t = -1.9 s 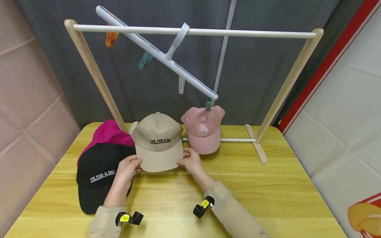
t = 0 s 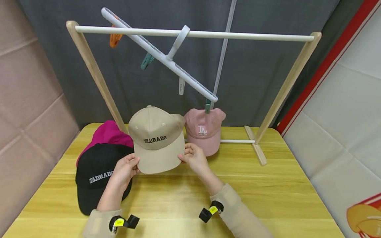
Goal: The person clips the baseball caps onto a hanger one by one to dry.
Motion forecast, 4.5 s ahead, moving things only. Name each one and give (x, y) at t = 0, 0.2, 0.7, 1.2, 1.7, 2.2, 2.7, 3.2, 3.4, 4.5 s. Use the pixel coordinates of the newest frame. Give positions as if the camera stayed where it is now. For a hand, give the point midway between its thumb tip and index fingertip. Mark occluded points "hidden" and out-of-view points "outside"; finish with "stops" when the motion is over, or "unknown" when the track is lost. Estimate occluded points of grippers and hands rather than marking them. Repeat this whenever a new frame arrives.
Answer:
beige Colorado baseball cap: (157, 139) (156, 138) (159, 138) (162, 137) (165, 135) stops
left hand: (139, 158) (139, 158) (141, 155) (144, 154) (147, 152) stops
right hand: (179, 152) (180, 151) (181, 152) (183, 152) (186, 151) (189, 147) (197, 132) (192, 108) (190, 99) (182, 83)

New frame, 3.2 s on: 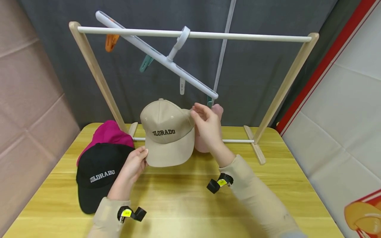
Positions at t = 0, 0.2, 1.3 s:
right hand: (192, 108) (191, 99) (182, 83)

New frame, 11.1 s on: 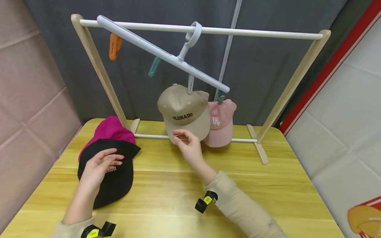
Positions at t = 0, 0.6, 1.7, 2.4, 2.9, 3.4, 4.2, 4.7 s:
left hand: (114, 153) (92, 157) (74, 174) (75, 179) (76, 177) (75, 178) (76, 180) (77, 182)
right hand: (173, 136) (161, 151) (145, 173) (138, 177) (135, 177) stops

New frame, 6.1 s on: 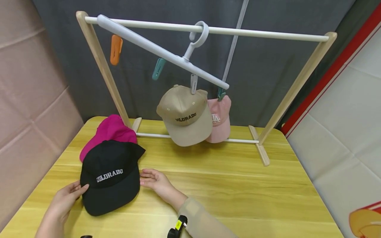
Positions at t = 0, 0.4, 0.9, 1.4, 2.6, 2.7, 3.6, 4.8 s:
black Colorado baseball cap: (111, 176) (111, 178) (113, 180) (115, 177) (121, 174) (122, 174) (124, 166) (127, 156)
left hand: (81, 183) (81, 185) (86, 190) (88, 187) (98, 186) (99, 185) (102, 178) (105, 168)
right hand: (139, 178) (139, 179) (139, 180) (140, 178) (143, 183) (144, 182) (148, 175) (152, 164)

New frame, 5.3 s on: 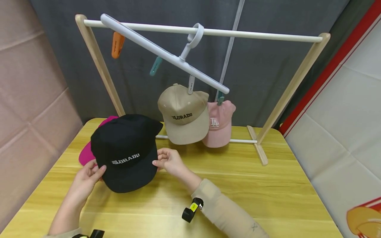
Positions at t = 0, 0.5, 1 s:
black Colorado baseball cap: (125, 153) (127, 146) (129, 141)
left hand: (103, 165) (105, 158) (106, 151)
right hand: (151, 161) (153, 155) (153, 151)

